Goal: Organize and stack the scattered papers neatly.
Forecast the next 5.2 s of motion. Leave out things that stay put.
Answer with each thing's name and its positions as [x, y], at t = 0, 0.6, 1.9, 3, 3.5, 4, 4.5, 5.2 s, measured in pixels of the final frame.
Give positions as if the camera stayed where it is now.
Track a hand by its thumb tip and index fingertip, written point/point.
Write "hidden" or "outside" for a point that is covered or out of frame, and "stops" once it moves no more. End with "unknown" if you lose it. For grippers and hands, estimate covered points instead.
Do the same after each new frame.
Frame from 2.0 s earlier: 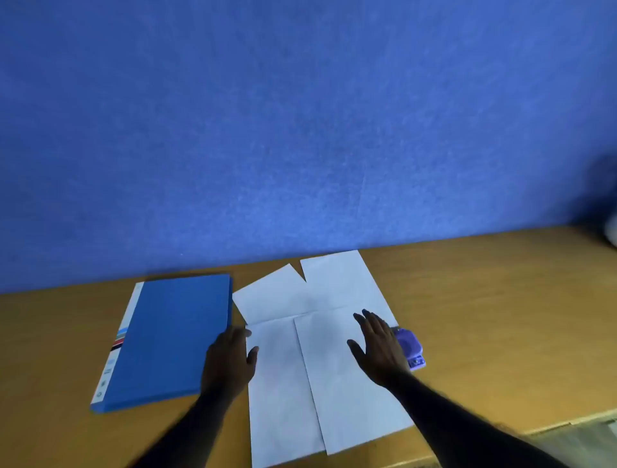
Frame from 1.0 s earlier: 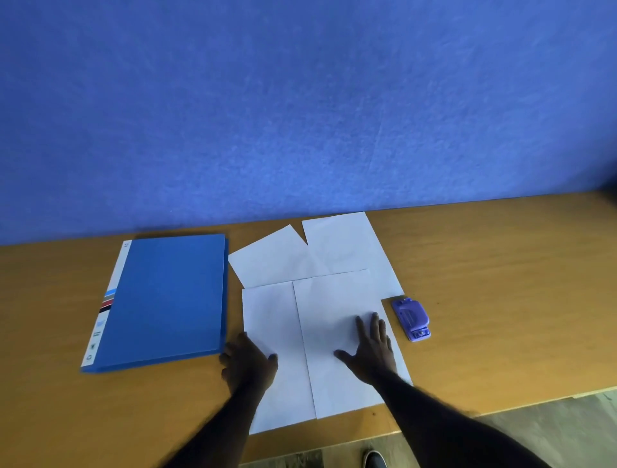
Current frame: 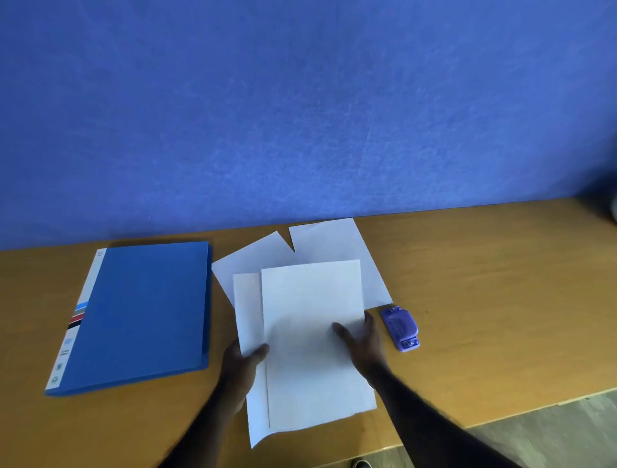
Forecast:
white paper sheets: [314, 343] [308, 340] [327, 315] [271, 325] [270, 328] [271, 329] [275, 322] [296, 305]
white paper sheet: [253, 261] [253, 261] [260, 290] hidden hidden hidden hidden hidden
white paper sheet: [335, 249] [335, 249] [335, 249] [335, 249] [331, 262] [333, 251] hidden hidden
left hand: [268, 346]/[262, 332] [271, 323]/[275, 322] [278, 306]/[230, 307] [244, 321]/[239, 315] [243, 325]/[238, 320] [242, 328]/[236, 322] [246, 319]/[238, 313] [265, 306]/[266, 289]
right hand: [333, 326]/[350, 315] [343, 328]/[341, 321] [357, 306]/[352, 301] [352, 282]/[375, 272] [349, 288]/[371, 283] [369, 259]/[372, 254] [318, 328]/[320, 323] [328, 297]/[323, 297]

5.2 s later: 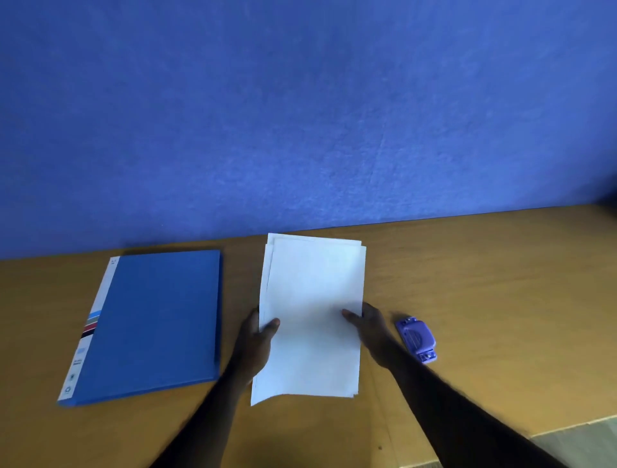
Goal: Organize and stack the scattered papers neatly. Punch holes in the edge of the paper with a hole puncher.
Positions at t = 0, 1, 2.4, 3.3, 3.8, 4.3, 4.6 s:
white paper sheets: [310, 317] [324, 284] [333, 349] [361, 356] stops
left hand: [279, 317]/[280, 300] [297, 309]/[296, 298] [307, 345]/[305, 338] [334, 348]/[332, 340] stops
right hand: [343, 308]/[338, 307] [361, 302]/[355, 291] [431, 323]/[430, 321] [422, 332]/[419, 332] [413, 331]/[409, 329] [414, 335]/[411, 336] [413, 341]/[410, 341]

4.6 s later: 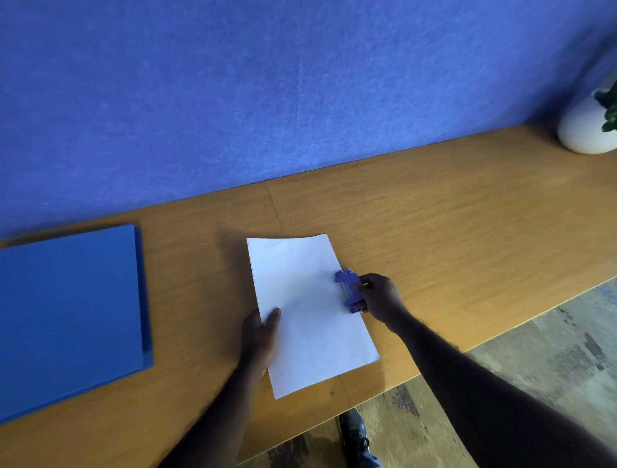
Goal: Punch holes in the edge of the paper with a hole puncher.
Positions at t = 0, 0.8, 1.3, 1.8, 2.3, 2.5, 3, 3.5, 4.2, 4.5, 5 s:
white paper sheets: [308, 311] [305, 312] [304, 312] [303, 312] [305, 312] [300, 315] [261, 325] [254, 322] [221, 306] [260, 312] [276, 310]
left hand: [277, 310]/[274, 300] [273, 307]/[266, 299] [265, 309]/[269, 324] [261, 316]/[252, 338] [260, 315]/[258, 337] [256, 316]/[254, 339] [210, 333]/[203, 360] [201, 332]/[192, 362] [271, 289]/[272, 288] [304, 305]/[287, 311] [233, 348]/[219, 332]
right hand: [358, 285]/[355, 286] [355, 289]/[363, 294] [355, 290]/[369, 301] [353, 291]/[377, 296] [353, 289]/[361, 283] [353, 287]/[357, 283] [349, 286]/[350, 275] [300, 307]/[294, 311] [253, 278]/[253, 297] [288, 285]/[282, 292] [301, 280]/[300, 288]

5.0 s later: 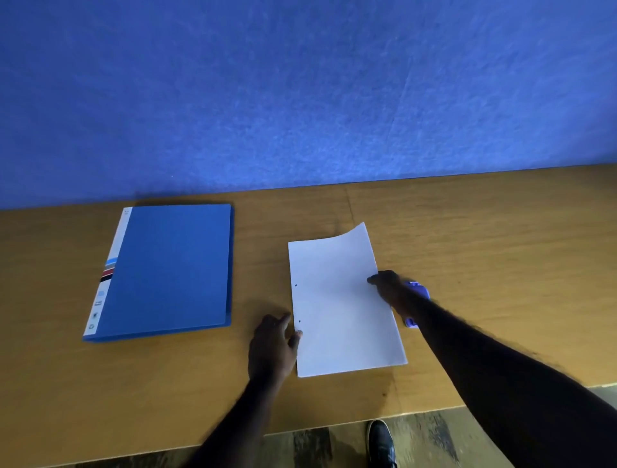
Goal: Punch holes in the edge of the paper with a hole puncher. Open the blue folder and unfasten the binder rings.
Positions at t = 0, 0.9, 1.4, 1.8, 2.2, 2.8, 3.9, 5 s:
blue ring binder folder: [167, 268] [167, 268] [175, 266] [174, 267] [194, 276] [168, 284] [146, 296] [146, 296]
left hand: [299, 328]/[287, 311] [273, 324]/[268, 311] [152, 305]/[105, 287] [146, 315]/[98, 291] [165, 331]/[121, 303] [130, 339]/[129, 322] [149, 305]/[155, 301] [152, 302]/[158, 310]
right hand: [370, 280]/[366, 288] [319, 296]/[324, 280] [235, 309]/[246, 295] [217, 307]/[228, 293] [238, 317]/[243, 308] [190, 295]/[190, 290] [223, 346]/[223, 311] [174, 322]/[167, 309]

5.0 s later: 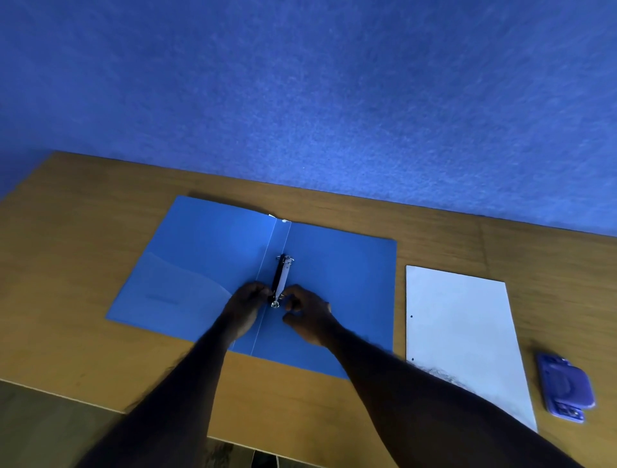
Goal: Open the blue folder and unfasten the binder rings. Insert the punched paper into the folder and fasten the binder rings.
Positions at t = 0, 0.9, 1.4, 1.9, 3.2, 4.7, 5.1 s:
white paper sheets: [463, 340] [463, 340] [463, 340] [463, 340] [470, 356] [325, 285] [325, 281]
left hand: [269, 290]/[272, 300] [321, 305]/[325, 300] [408, 368]/[408, 338] [412, 375]/[407, 343] [412, 373]/[406, 341] [282, 260]/[277, 276] [285, 256]/[276, 268]
right hand: [285, 318]/[281, 302] [407, 318]/[405, 308] [507, 373]/[527, 375] [493, 365]/[535, 373] [512, 361]/[506, 348] [364, 286]/[362, 276] [362, 283]/[362, 274]

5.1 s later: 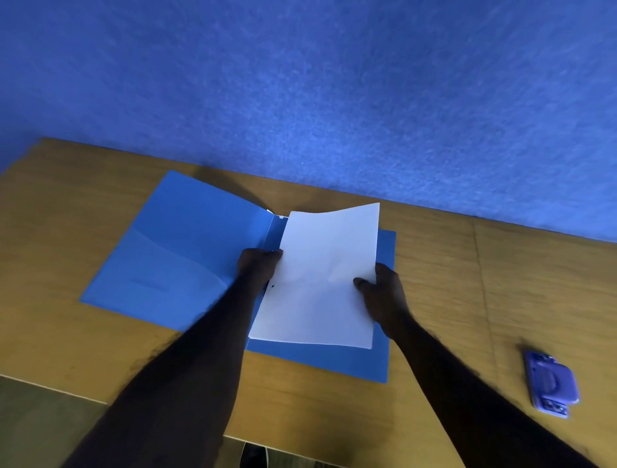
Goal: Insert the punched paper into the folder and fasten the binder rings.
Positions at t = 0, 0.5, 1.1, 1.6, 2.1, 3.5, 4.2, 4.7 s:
white paper sheets: [321, 277] [325, 282] [325, 286] stops
left hand: [282, 252]/[273, 262] [277, 265]/[275, 271] [269, 282]/[267, 286] [267, 282]/[258, 300] [266, 270]/[258, 289] [285, 285]/[269, 292] [276, 273]/[263, 277] [283, 264]/[277, 279]
right hand: [359, 280]/[358, 270] [363, 281]/[363, 272] [359, 285]/[361, 277] [302, 301]/[313, 266] [282, 319]/[289, 277] stops

